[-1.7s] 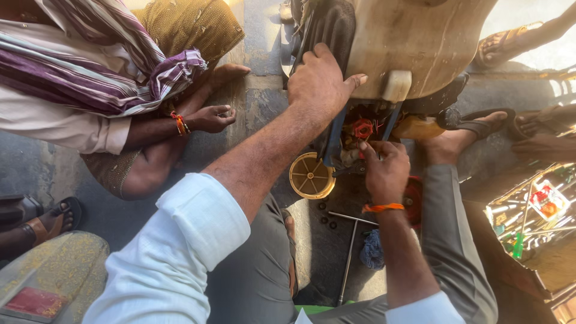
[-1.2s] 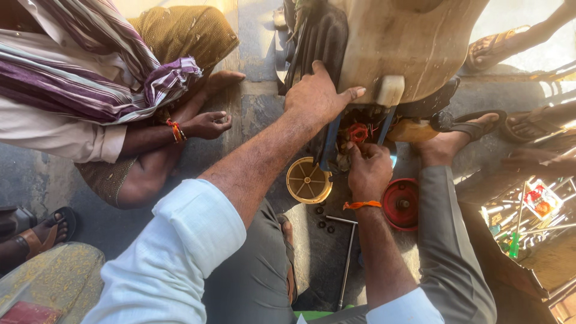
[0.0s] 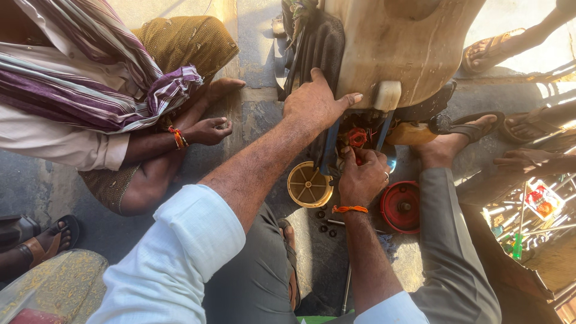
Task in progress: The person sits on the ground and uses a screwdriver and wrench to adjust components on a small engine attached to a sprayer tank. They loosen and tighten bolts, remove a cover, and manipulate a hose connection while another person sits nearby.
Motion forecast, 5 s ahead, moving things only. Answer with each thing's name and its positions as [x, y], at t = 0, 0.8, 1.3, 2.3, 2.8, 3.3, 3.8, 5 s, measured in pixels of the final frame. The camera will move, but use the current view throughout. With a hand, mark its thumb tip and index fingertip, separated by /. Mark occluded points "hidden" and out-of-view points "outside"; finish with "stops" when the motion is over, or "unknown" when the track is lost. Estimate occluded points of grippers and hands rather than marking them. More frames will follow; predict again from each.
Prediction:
engine sprayer with beige tank: [387, 65] [387, 65] [388, 69] [382, 66] [384, 67] [385, 64] [384, 64] [375, 83]
left hand: [359, 98]/[311, 70] [356, 98]/[309, 70] [352, 100]/[307, 74] [351, 100]/[305, 73] [351, 105]/[306, 80] [352, 101]/[304, 72] [352, 101]/[302, 72] [328, 149]/[315, 140]
right hand: [348, 150]/[355, 156] [337, 149]/[345, 152] [342, 147]/[346, 152] [338, 152]/[341, 156] [340, 146]/[344, 145] [336, 143]/[337, 146] [345, 145]/[351, 148] [377, 144]/[390, 122]

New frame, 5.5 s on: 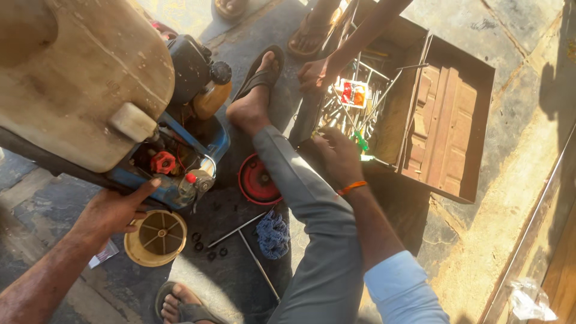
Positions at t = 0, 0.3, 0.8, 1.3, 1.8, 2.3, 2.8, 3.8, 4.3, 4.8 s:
screwdriver with green handle and yellow shaft: hidden hidden hidden [372, 130] [262, 259] [264, 247] [263, 263] [213, 203] [199, 193] [191, 193]
left hand: [156, 184]/[147, 197] [147, 190]/[130, 208] [114, 251]/[99, 242] [142, 236]/[115, 222] [238, 231]/[256, 238] [210, 282]/[206, 264] [216, 288]/[210, 274] [198, 197]/[217, 194] [186, 186]/[199, 178] [188, 185]/[199, 176]
right hand: [318, 140]/[323, 133] [380, 137]/[381, 136] [360, 152]/[367, 143] [376, 137]/[380, 141] [276, 260]/[261, 256] [292, 253]/[286, 228] [288, 273]/[279, 246] [217, 222]/[223, 205] [194, 213]/[199, 198] [191, 216]/[189, 201]

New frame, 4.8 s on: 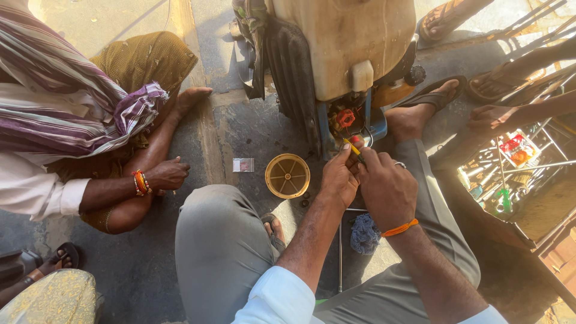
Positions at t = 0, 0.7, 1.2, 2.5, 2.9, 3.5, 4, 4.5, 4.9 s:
screwdriver with green handle and yellow shaft: [356, 150] [357, 153] [362, 160] [355, 165] [358, 160] [351, 151] [348, 151] [375, 148] [372, 145]
left hand: [346, 145]/[357, 143] [346, 142]/[357, 140] [351, 143]/[362, 145] [341, 143]/[354, 147] [341, 144]/[355, 147] [341, 143]/[354, 145] [337, 142]/[349, 144] [362, 144]/[375, 142] [361, 142]/[375, 141]
right hand: [361, 164]/[366, 153] [360, 157]/[371, 153] [365, 167]/[367, 165] [351, 167]/[363, 160] [357, 165]/[363, 167] [359, 171]/[365, 160] [358, 152]/[355, 158] [385, 158]/[389, 148] [382, 158]/[386, 150]

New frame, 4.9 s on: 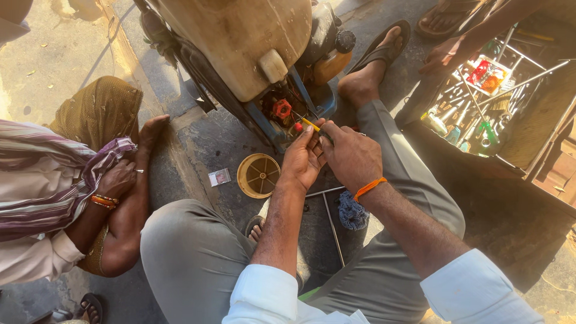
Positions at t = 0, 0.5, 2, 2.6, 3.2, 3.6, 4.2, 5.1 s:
screwdriver with green handle and yellow shaft: [316, 128] [319, 131] [319, 137] [317, 134] [319, 135] [317, 135] [312, 131] [361, 132]
left hand: [308, 127]/[322, 122] [310, 128]/[324, 122] [309, 126]/[326, 129] [308, 125]/[319, 130] [304, 126]/[316, 131] [303, 124]/[315, 129] [298, 121]/[311, 126] [354, 122]/[365, 125]
right hand: [324, 140]/[327, 130] [321, 127]/[329, 133] [327, 146]/[333, 144] [328, 147]/[333, 140] [328, 134]/[329, 143] [325, 132]/[322, 143] [321, 141]/[326, 131] [365, 138]/[356, 136]

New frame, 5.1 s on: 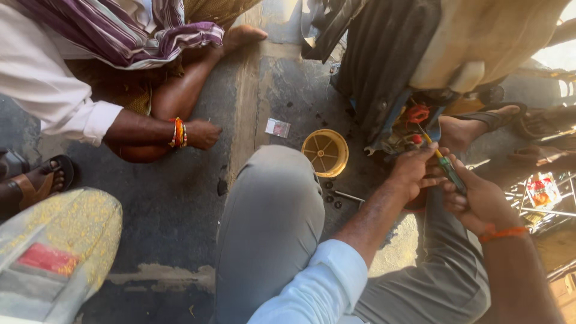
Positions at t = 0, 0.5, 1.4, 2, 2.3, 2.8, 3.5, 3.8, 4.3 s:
screwdriver with green handle and yellow shaft: [442, 159] [421, 138] [409, 146] [411, 150] [410, 147] [416, 150] [409, 144] [421, 156] hidden
metal T-handle socket wrench: [353, 199] [353, 199] [353, 199] [353, 199] [353, 199] [371, 244] [360, 240] [364, 240] [360, 233]
left hand: [434, 147]/[442, 153] [416, 130]/[426, 136] [399, 131]/[410, 139] [399, 131]/[408, 141] [399, 133]/[411, 142] [376, 196]/[367, 205] [363, 222]/[352, 221] [367, 221]/[358, 217] [366, 212]/[357, 212]
right hand: [451, 168]/[440, 162] [430, 152]/[435, 145] [417, 162]/[428, 153] [426, 153]/[419, 162] [410, 161]/[409, 158] [417, 153]/[414, 154] [411, 155]/[414, 159] [435, 160]/[428, 168] [468, 294]/[468, 293]

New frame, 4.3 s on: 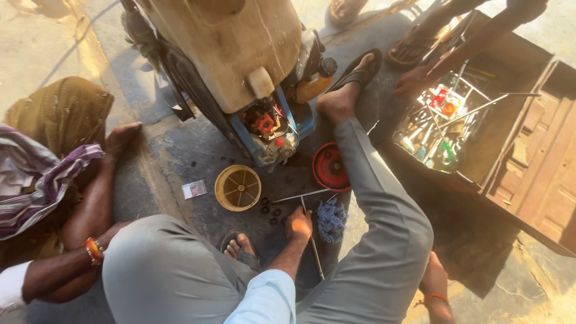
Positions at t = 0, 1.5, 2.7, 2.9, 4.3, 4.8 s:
metal T-handle socket wrench: [311, 229] [304, 167] [309, 166] [302, 160] [312, 165] [303, 168]
left hand: [311, 208]/[305, 210] [273, 141]/[289, 135] [282, 140]/[294, 146] stops
right hand: [419, 246]/[421, 244] [296, 187]/[290, 168] [310, 170]/[300, 191] [303, 200]/[297, 203] [323, 223]/[314, 201] [310, 202]/[290, 180]

